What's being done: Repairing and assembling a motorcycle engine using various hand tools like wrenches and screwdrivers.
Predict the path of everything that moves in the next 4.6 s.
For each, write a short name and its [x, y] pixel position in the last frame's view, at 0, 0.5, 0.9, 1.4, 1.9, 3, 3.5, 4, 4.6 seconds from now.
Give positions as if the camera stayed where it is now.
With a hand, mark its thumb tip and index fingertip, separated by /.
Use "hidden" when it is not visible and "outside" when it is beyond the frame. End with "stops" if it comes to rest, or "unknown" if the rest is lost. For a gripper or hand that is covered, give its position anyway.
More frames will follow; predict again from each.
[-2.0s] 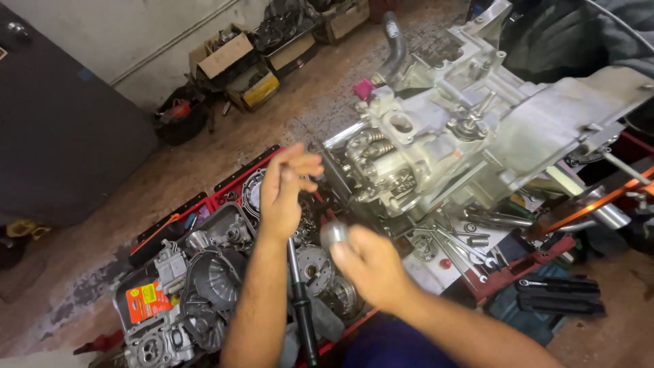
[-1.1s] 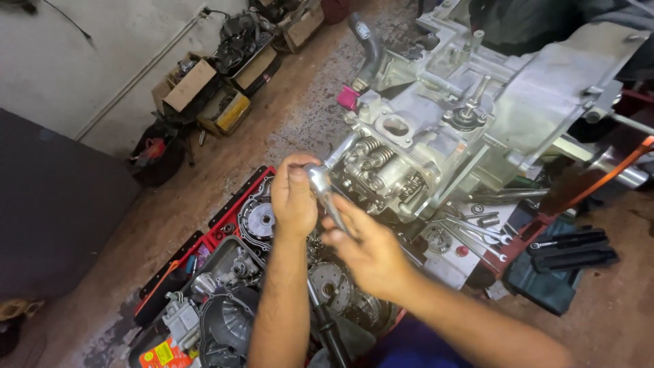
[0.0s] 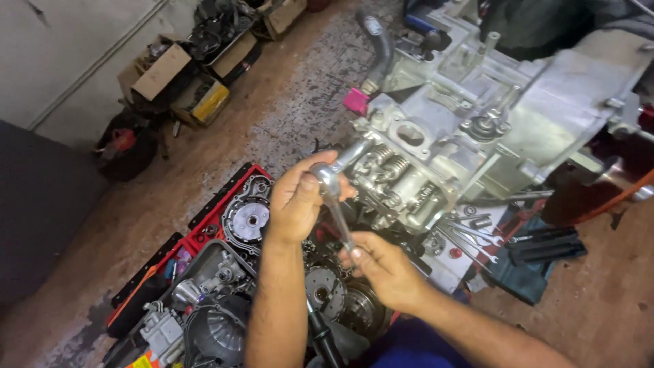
chrome ratchet wrench: [342, 227] [335, 225] [369, 237] [349, 231] [375, 232] hidden hidden hidden hidden
long chrome socket: [349, 156] [346, 156] [347, 152] [342, 152] [338, 151] [351, 148] [349, 149] stops
left hand: [313, 181]/[332, 159] [321, 197]/[331, 164] [309, 174]/[333, 157] [301, 174]/[328, 159] [298, 175]/[322, 155] [341, 167]/[335, 163] [334, 165]/[332, 160] [329, 156]/[333, 154] [328, 149]/[331, 154]
right hand: [354, 254]/[342, 244] [346, 251]/[334, 240] [397, 292]/[386, 292] [429, 247]/[358, 281] [454, 239]/[388, 263] [325, 275]/[315, 247] [381, 358]/[358, 326] [410, 365]/[383, 343] outside/[388, 351]

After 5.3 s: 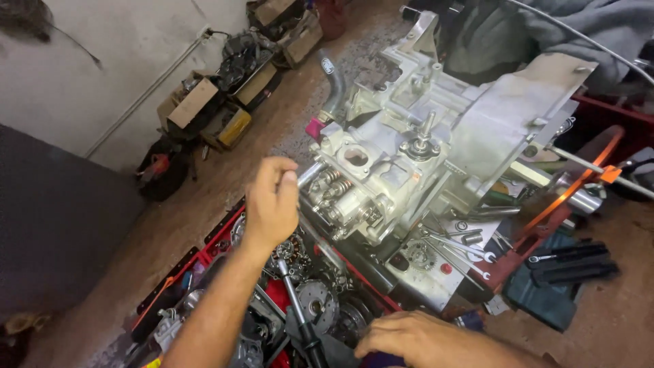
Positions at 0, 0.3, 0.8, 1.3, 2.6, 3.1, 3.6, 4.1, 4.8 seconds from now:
chrome ratchet wrench: [329, 256] [326, 252] [321, 247] [309, 245] [332, 259] [316, 248] [312, 263] outside [445, 275]
long chrome socket: [310, 174] [317, 170] [317, 174] [309, 174] [313, 182] [307, 179] [303, 191] outside hidden
torque wrench with black and green handle: [305, 327] [305, 327] [305, 327] [305, 327] [305, 327] [305, 327] [305, 327] [305, 327] [302, 314]
left hand: [291, 176]/[298, 169] [301, 182]/[302, 174] [305, 180]/[306, 166] [286, 166]/[296, 161] [291, 183]/[301, 170] [281, 178]/[294, 163] [282, 198]/[281, 168] [365, 333]/[385, 316] [326, 300]/[317, 301]
right hand: outside/[358, 359] outside/[358, 358] outside/[355, 358] outside/[358, 357] [345, 309]/[346, 264] [329, 285]/[328, 271] [326, 299]/[325, 275] outside [434, 290]/[440, 280]

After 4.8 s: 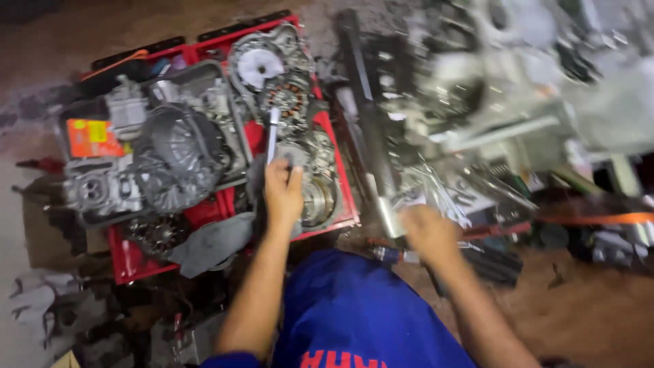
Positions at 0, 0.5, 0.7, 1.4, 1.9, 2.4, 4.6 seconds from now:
long chrome socket: hidden hidden hidden [269, 284] [308, 240] hidden hidden
torque wrench with black and green handle: [271, 164] [262, 178] [250, 176] [327, 297] [342, 279] [255, 220] [543, 28]
left hand: [296, 167]/[286, 163] [280, 137]/[270, 138] [266, 141]/[261, 144] [187, 242]/[220, 237] [243, 210]/[281, 220] [303, 224]/[287, 207] outside/[403, 3]
right hand: [397, 216]/[405, 212] [426, 171]/[435, 179] [421, 209]/[427, 210] [327, 269]/[340, 226] [341, 240]/[359, 223] [302, 234]/[304, 203] unknown

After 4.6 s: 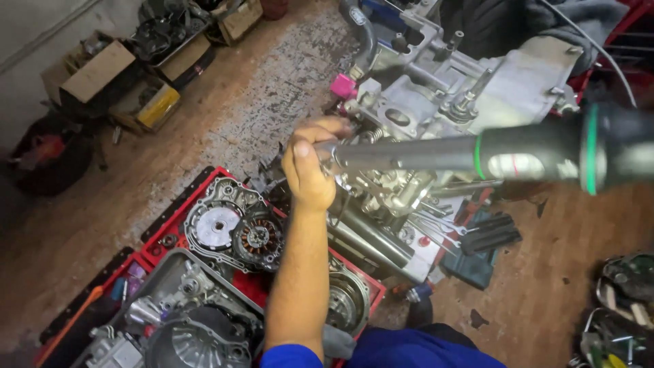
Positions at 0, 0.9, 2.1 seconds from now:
torque wrench with black and green handle: [478, 156] [367, 258] [445, 266]
left hand: [296, 143]/[335, 144] [319, 137]/[336, 152] [326, 132]/[347, 146]

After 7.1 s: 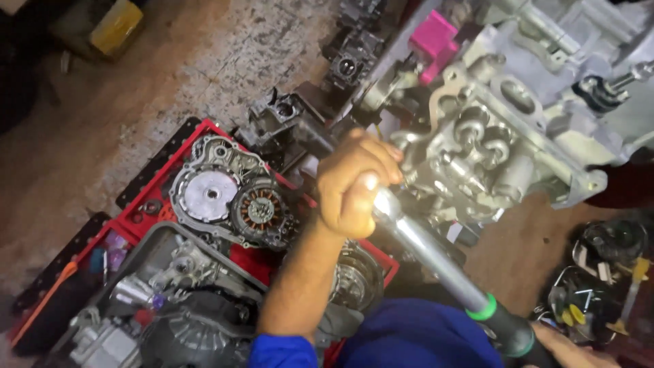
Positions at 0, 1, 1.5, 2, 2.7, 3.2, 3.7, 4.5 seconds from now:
long chrome socket: hidden hidden hidden hidden hidden [515, 222] [553, 215] [580, 212]
torque wrench with black and green handle: [478, 305] [472, 298] [473, 307] [470, 298] [479, 303] outside outside outside
left hand: [371, 176]/[389, 189] [368, 171]/[388, 174] [367, 179]/[382, 185] [372, 176]/[391, 180] [369, 176]/[388, 185] [435, 269]/[459, 268] [496, 289]/[489, 278] [556, 317]/[509, 301]
right hand: [595, 356]/[581, 320] [502, 357]/[500, 317] [493, 366]/[495, 327] [492, 356]/[488, 317] [514, 366]/[506, 316] unknown

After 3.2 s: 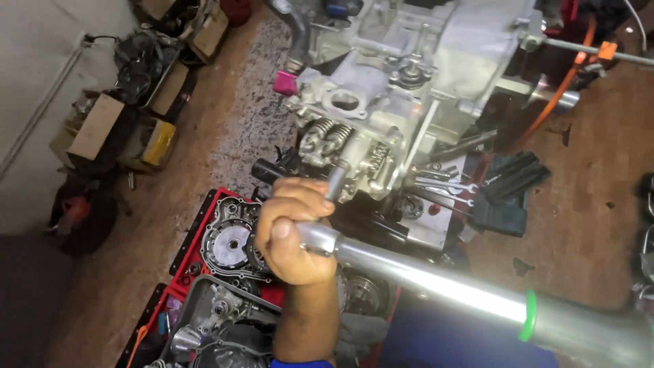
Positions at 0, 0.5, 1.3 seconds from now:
long chrome socket: [336, 182] [339, 169] [342, 162]
torque wrench with black and green handle: [526, 315] [475, 322] [424, 315]
left hand: [280, 224]/[314, 222] [298, 221]/[325, 222] [310, 222]/[327, 230]

